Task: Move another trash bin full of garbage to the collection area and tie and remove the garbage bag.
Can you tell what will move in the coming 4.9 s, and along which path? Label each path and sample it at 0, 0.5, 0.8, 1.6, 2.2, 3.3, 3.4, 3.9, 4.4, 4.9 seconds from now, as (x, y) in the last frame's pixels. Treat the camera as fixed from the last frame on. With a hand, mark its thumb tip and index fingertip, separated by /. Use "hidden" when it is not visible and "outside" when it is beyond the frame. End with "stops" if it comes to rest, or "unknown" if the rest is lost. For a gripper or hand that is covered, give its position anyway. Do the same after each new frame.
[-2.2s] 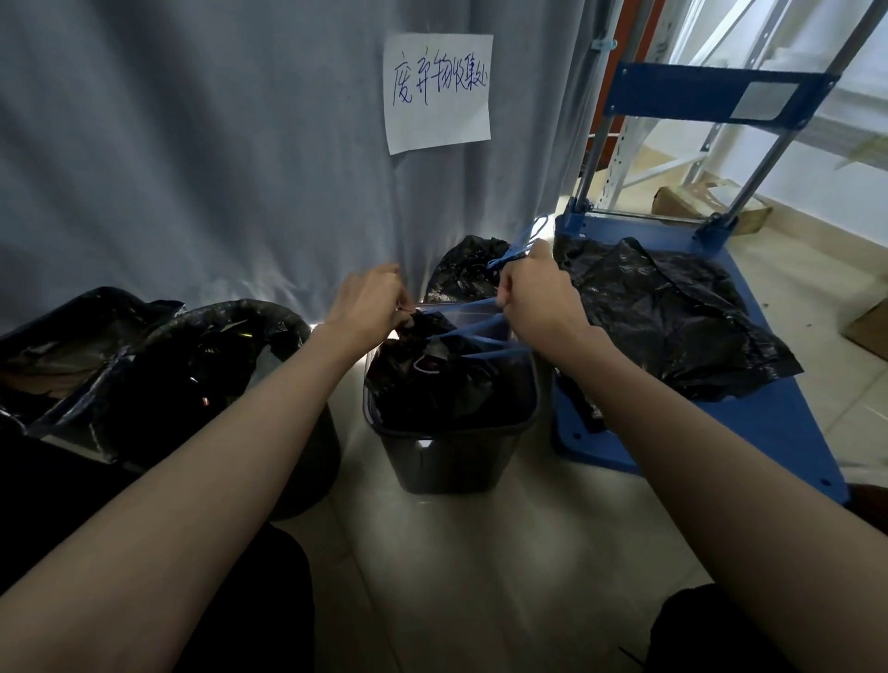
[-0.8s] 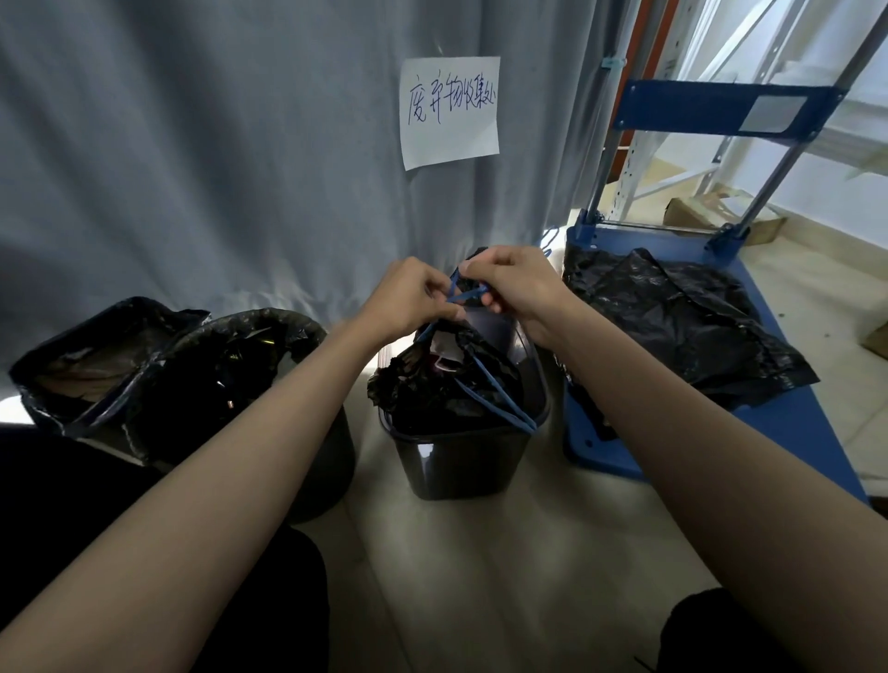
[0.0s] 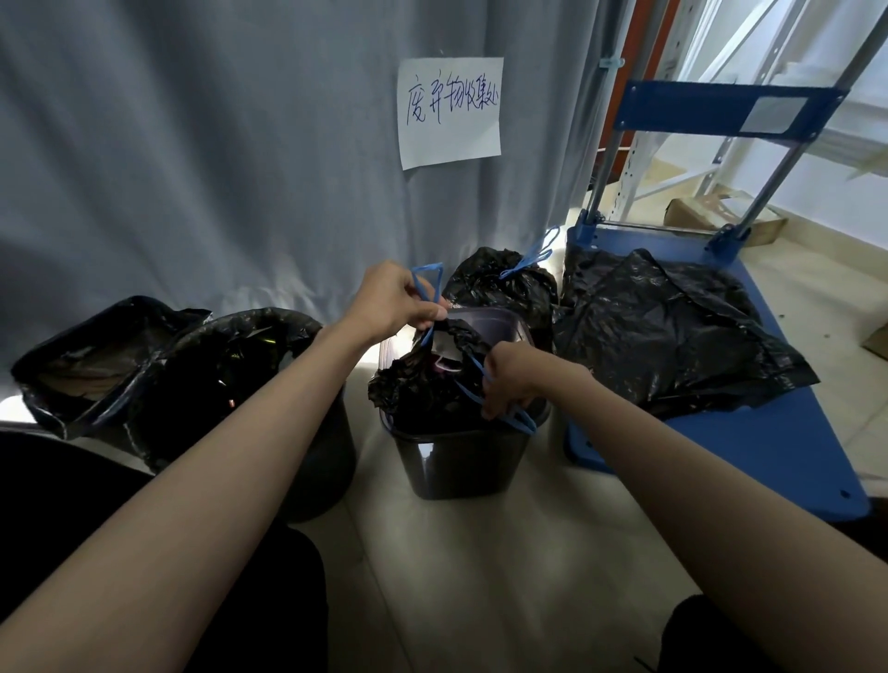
full black garbage bag with blue drawstring: (436, 380) (444, 380) (446, 377) (447, 372) (449, 378) (455, 373) stops
left hand: (440, 320)/(440, 310) (437, 311)/(435, 299) (431, 307)/(431, 297) (444, 299)/(438, 290) (446, 297)/(445, 285) (461, 320)/(446, 302) (460, 321)/(446, 306) (450, 323)/(440, 301) (473, 309)/(462, 301) (443, 312)/(452, 321)
right hand: (487, 418)/(494, 397) (462, 324)/(460, 333) (471, 313)/(456, 312) (458, 294)/(449, 293) (440, 320)/(430, 325) (449, 288)/(454, 304) (452, 288)/(453, 304) (454, 292)/(459, 304) (462, 300)/(461, 307) (450, 294)/(460, 318)

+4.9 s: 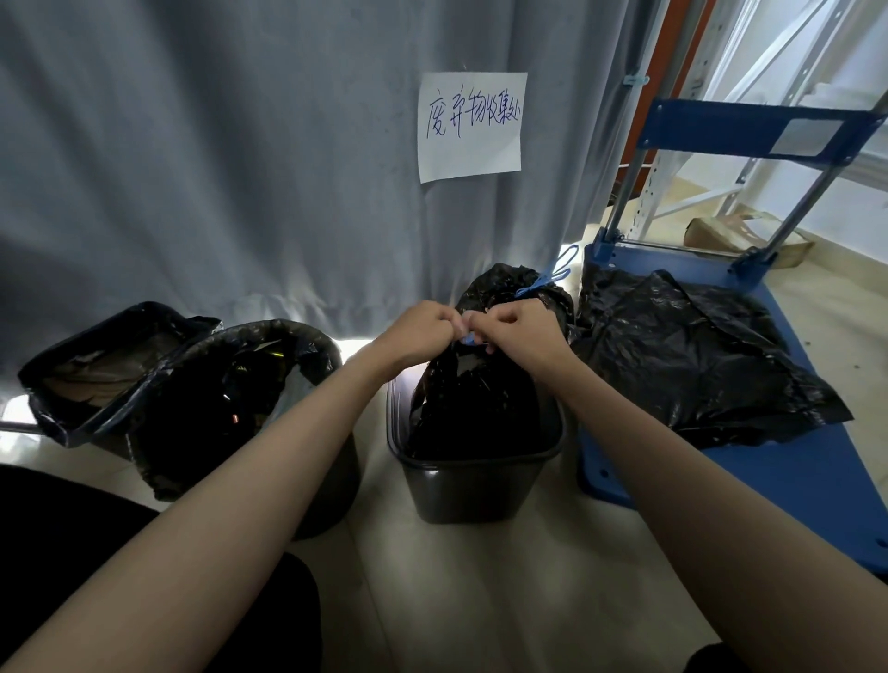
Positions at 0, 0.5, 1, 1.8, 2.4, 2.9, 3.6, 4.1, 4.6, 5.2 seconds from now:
left hand: (456, 332)/(466, 343) (446, 311)/(451, 321) (397, 337)/(402, 339) (443, 341)/(417, 371) (454, 348)/(444, 347) (457, 389)/(450, 375) (461, 340)/(446, 340) (476, 325)/(471, 323) (468, 353)/(462, 341) (480, 351)/(475, 351)
right hand: (465, 315)/(475, 340) (471, 313)/(477, 338) (526, 358)/(536, 367) (485, 396)/(501, 380) (489, 370)/(481, 374) (479, 345)/(480, 356) (468, 339)/(474, 334) (462, 340)/(459, 346) (467, 331)/(472, 341) (482, 340)/(471, 337)

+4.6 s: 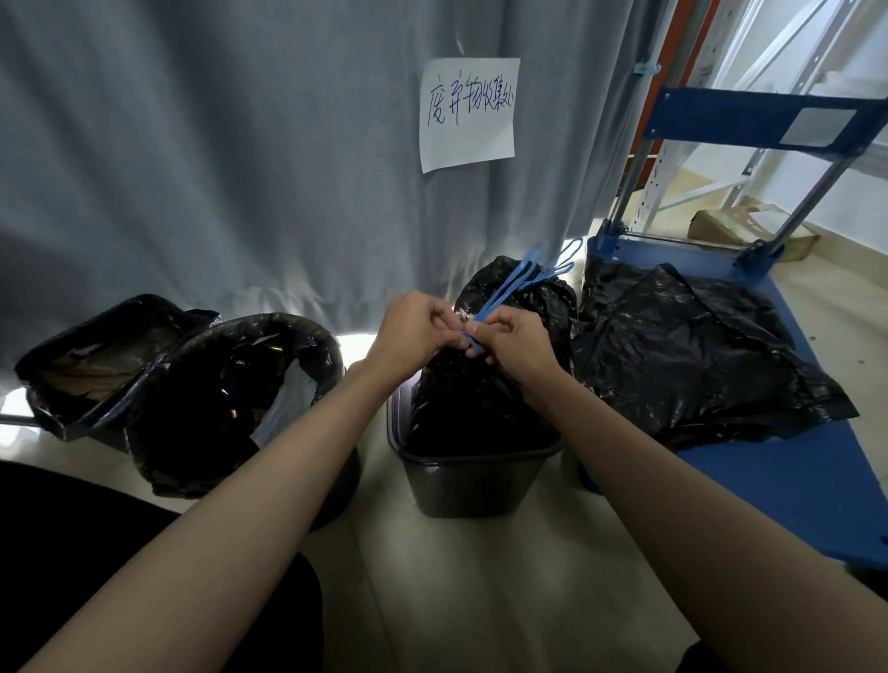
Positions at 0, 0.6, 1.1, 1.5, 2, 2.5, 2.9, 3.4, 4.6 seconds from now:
left hand: (470, 349)/(463, 336) (481, 346)/(476, 346) (437, 350)/(448, 358) (442, 348)/(451, 357) (447, 343)/(448, 339) (436, 322)/(443, 330) (445, 320)/(449, 318) (451, 390)/(442, 379) (458, 386)/(458, 371)
right hand: (469, 326)/(474, 336) (484, 334)/(473, 331) (446, 365)/(455, 353) (455, 354)/(462, 354) (460, 353)/(464, 354) (479, 385)/(477, 392) (472, 384)/(475, 385) (479, 373)/(474, 365) (478, 408)/(484, 369)

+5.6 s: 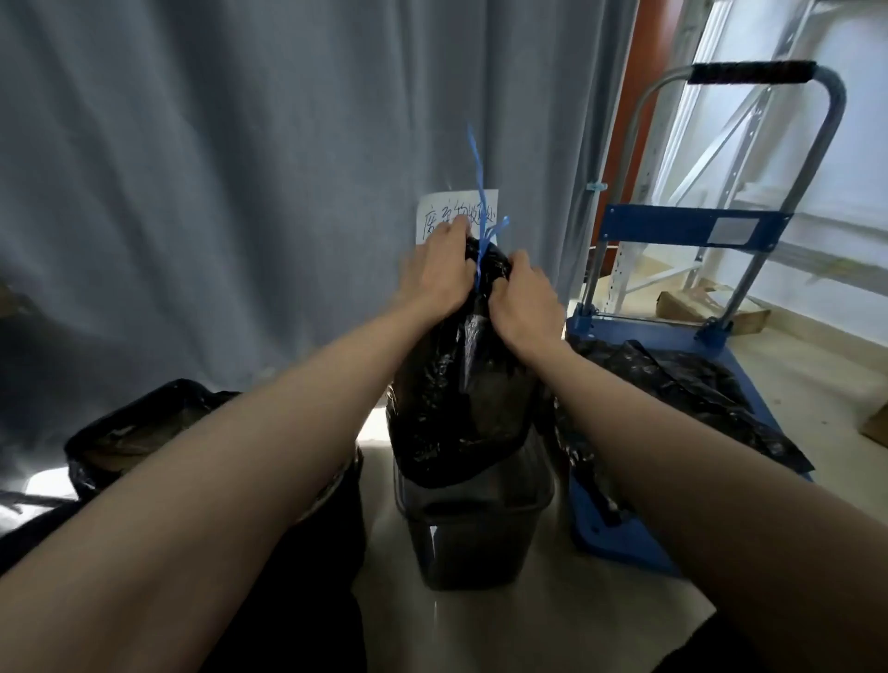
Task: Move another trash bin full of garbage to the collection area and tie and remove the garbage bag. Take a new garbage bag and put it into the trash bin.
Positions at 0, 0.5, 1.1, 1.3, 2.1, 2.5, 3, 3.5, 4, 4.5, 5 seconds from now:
full black garbage bag with blue drawstring: (461, 375) (440, 291) (409, 363) (427, 396) (394, 384) stops
empty black garbage bag: (673, 413) (673, 413) (673, 413) (673, 413) (673, 413) (673, 413) (673, 413) (660, 421) (647, 381) (519, 308) (465, 330)
left hand: (462, 257)/(462, 242) (428, 187)/(429, 176) (399, 283)/(399, 275) (407, 333)/(406, 324) (484, 340)/(464, 331) (573, 362)/(562, 349) (591, 405)/(579, 382) (577, 414)/(571, 397) (640, 321)/(639, 321) (506, 261)/(502, 253) (463, 292)/(423, 279)
right hand: (505, 276)/(509, 268) (469, 206)/(467, 204) (424, 296)/(424, 297) (429, 338)/(426, 335) (497, 341)/(496, 322) (630, 372)/(635, 357) (641, 412)/(646, 393) (627, 437)/(636, 427) (646, 324)/(647, 311) (534, 248)/(536, 238) (493, 279)/(498, 273)

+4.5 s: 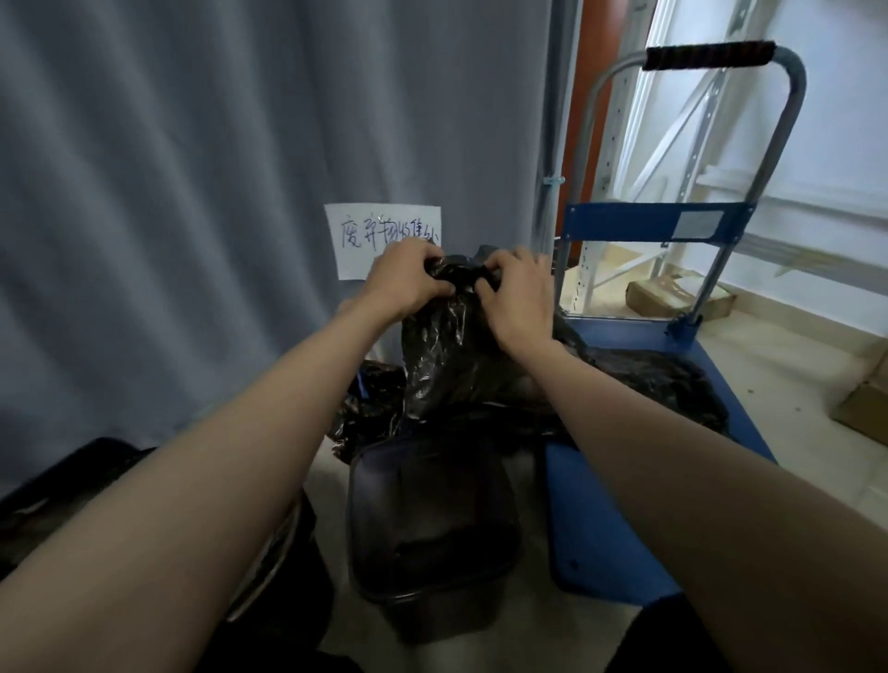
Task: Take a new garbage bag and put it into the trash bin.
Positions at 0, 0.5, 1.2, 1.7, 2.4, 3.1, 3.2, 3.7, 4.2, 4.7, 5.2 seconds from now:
empty black garbage bag: (469, 350) (419, 375) (440, 365) (426, 347) (420, 369) (421, 336) (420, 342) (416, 409) (432, 447) (421, 488) (424, 493)
left hand: (453, 291)/(447, 284) (402, 337)/(359, 318) (407, 335)/(391, 296) (336, 281)/(328, 263) (408, 351)/(365, 306) (360, 269)/(350, 285) (367, 272)/(355, 291) (363, 370)/(351, 372) (369, 434)/(360, 418) (393, 436)/(401, 429) (417, 476)/(415, 460)
right hand: (484, 274)/(486, 262) (437, 318)/(442, 311) (438, 281)/(427, 249) (463, 323)/(476, 304) (433, 275)/(435, 269) (474, 253)/(473, 242) (470, 248)/(470, 240) (439, 313)/(445, 312) (444, 383)/(487, 346) (427, 487)/(433, 457) (426, 460)/(436, 442)

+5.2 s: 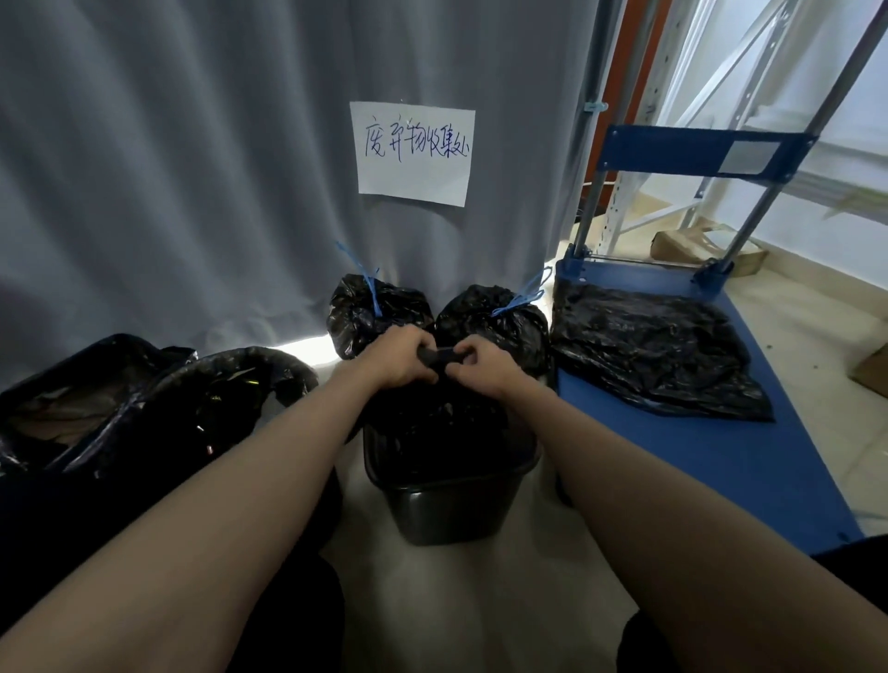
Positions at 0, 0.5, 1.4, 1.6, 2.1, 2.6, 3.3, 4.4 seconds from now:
empty black garbage bag: (438, 409) (431, 388) (452, 373) (457, 380) (462, 382) (454, 381) (453, 397) (460, 414)
left hand: (437, 382)/(437, 365) (404, 338)/(396, 315) (391, 320)/(389, 305) (370, 318)/(386, 301) (422, 336)/(418, 333) (399, 356)/(399, 338) (424, 371)/(416, 367) (431, 445)/(418, 417)
right hand: (447, 369)/(456, 355) (463, 360)/(489, 347) (534, 334)/(524, 331) (568, 358)/(555, 330) (555, 342)/(544, 336) (527, 369)/(524, 334) (502, 371)/(502, 374) (520, 436)/(524, 415)

